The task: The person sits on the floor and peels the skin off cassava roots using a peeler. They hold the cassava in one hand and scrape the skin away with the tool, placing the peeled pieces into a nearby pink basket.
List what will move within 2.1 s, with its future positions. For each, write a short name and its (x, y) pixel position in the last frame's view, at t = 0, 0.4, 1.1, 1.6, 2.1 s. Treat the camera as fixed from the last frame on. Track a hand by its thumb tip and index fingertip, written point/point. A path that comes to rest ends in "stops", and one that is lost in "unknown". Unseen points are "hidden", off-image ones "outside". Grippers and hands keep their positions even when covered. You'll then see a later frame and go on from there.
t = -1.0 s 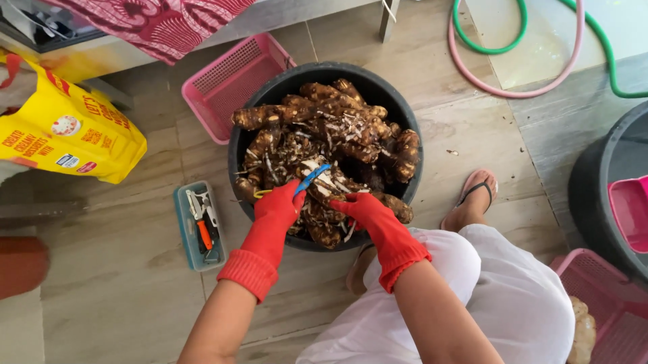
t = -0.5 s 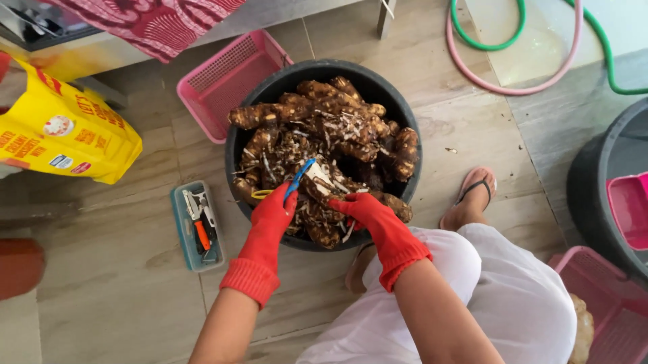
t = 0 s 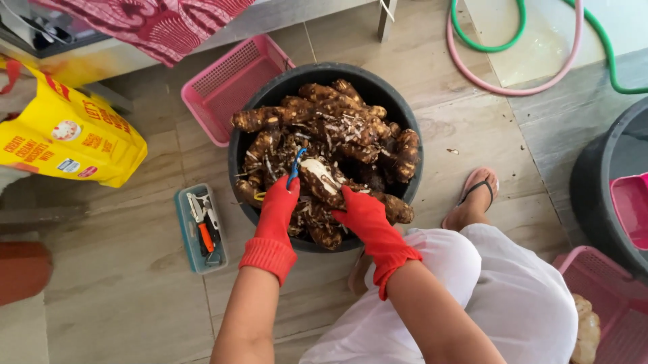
blue peeler: (296, 167) (317, 188) (280, 168) (295, 174) (307, 181)
left hand: (297, 179)/(291, 179) (310, 204)/(306, 190) (282, 183)/(274, 175) (291, 192)/(284, 181) (298, 198)/(295, 184)

